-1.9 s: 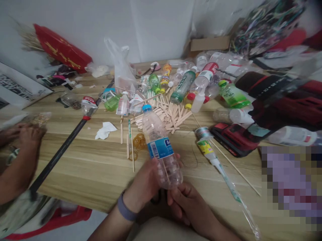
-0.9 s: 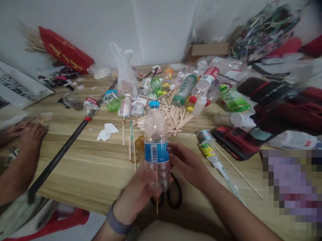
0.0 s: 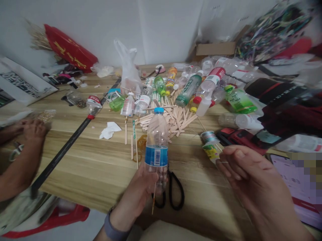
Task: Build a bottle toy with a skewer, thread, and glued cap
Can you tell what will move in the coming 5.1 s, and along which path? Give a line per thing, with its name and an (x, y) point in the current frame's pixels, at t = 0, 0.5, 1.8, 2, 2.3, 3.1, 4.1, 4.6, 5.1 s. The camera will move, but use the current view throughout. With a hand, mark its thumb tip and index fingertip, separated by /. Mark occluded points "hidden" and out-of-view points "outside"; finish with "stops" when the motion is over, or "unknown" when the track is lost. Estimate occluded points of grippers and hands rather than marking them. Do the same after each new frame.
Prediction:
clear blue-label bottle with skewer rotor: (156, 153) (150, 150) (160, 156) (159, 155) (159, 155) (156, 145) (150, 145) stops
thin thread: (202, 159) (198, 157) (176, 158) (174, 159) (172, 159) (192, 165) stops
left hand: (160, 173)/(159, 164) (159, 169)/(153, 163) (165, 184)/(158, 166) (163, 180)/(160, 163) (163, 180)/(160, 161) (167, 168)/(158, 154) (164, 165)/(155, 157) (164, 168)/(154, 157) (165, 168)/(153, 157)
right hand: (233, 150)/(222, 153) (222, 153)/(213, 155) (179, 155)/(177, 162) (177, 158)/(173, 162) (175, 161)/(171, 160) (162, 199)/(164, 195) (161, 203)/(165, 200) (164, 203)/(165, 203) (163, 200)/(167, 203)

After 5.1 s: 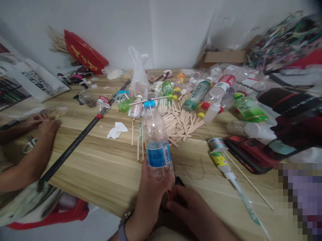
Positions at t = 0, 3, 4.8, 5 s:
clear blue-label bottle with skewer rotor: (157, 147) (171, 155) stops
thin thread: (201, 171) hidden hidden (194, 167)
left hand: (174, 171)/(161, 160) (173, 178)/(165, 158) stops

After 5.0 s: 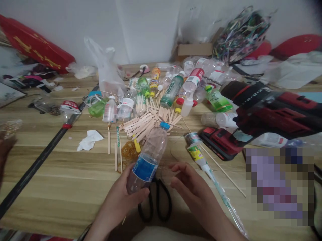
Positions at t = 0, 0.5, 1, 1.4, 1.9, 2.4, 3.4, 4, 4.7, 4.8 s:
clear blue-label bottle with skewer rotor: (148, 160) (153, 165) (152, 163) (152, 163) (150, 162) (150, 163) (126, 149) (119, 152) stops
thin thread: (169, 171) (169, 170) (165, 177) (165, 178) (165, 179) (166, 181) (175, 176) (182, 167) (184, 168) (184, 169)
left hand: (149, 186)/(144, 164) (152, 195)/(146, 165) (151, 193)/(146, 167) (150, 193)/(146, 167) (148, 193)/(144, 168) (149, 194)/(144, 167) (128, 171)/(122, 159) (116, 176)/(111, 158) (117, 171)/(111, 159) (117, 171)/(111, 159)
right hand: (172, 175)/(171, 173) (168, 174)/(166, 164) (169, 178)/(165, 185) (170, 178)/(166, 184) (170, 178)/(166, 186) (170, 179)/(167, 187) (180, 177)/(177, 180) (194, 174)/(190, 171) (194, 176)/(192, 173) (194, 175)/(192, 173)

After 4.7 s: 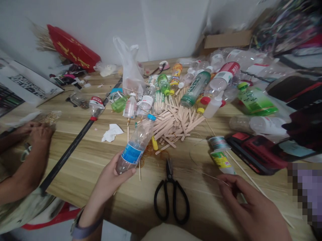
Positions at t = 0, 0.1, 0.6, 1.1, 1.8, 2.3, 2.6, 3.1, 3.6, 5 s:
thin thread: (206, 175) (206, 175) (208, 178) (203, 181) (197, 188) (195, 185) (194, 188) (197, 192) (192, 185) (186, 161)
left hand: (136, 166)/(130, 153) (136, 166)/(130, 153) (136, 165)/(130, 149) (132, 162)/(125, 148) (194, 193)/(201, 195) (188, 186)/(192, 180) (195, 193)/(202, 191) (194, 195)/(196, 201) (178, 182)/(181, 189) (181, 155)/(182, 162)
right hand: (219, 186)/(216, 182) (219, 185)/(216, 182) (217, 185)/(214, 185) (210, 186)/(207, 188) (202, 195)/(196, 200) (203, 191)/(197, 194) (203, 196)/(197, 201) (205, 197)/(197, 201) (207, 191)/(201, 193) (173, 222)/(166, 209)

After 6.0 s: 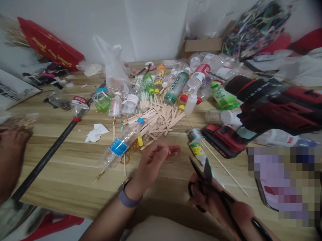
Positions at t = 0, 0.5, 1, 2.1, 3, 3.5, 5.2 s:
clear blue-label bottle with skewer rotor: (121, 145) (121, 145) (121, 145) (121, 145) (124, 142) (125, 140) (101, 119)
black scissors: (212, 187) (205, 186) (199, 185) (208, 183) (193, 188) (188, 187) (179, 188)
thin thread: (181, 153) (181, 158) (182, 169) (188, 182) hidden hidden hidden
left hand: (167, 147)/(169, 155) (185, 175)/(188, 184) (186, 186)/(183, 203) (189, 198)/(187, 212) (120, 155)/(121, 155) (127, 152)/(117, 140) (106, 123)/(99, 125)

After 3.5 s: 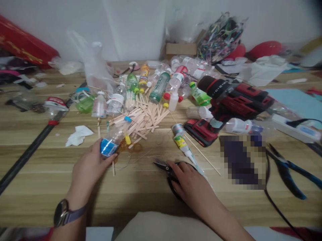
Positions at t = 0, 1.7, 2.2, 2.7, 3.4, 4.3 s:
clear blue-label bottle with skewer rotor: (112, 141) (83, 121) (83, 118) (78, 114) (142, 142) hidden
black scissors: (172, 173) (162, 172) stops
thin thread: hidden hidden hidden hidden (152, 157) (160, 150)
left hand: (114, 151)/(104, 140) (90, 123)/(82, 126) (89, 124)/(81, 124) (81, 118)/(83, 119) (144, 153)/(142, 143) unknown

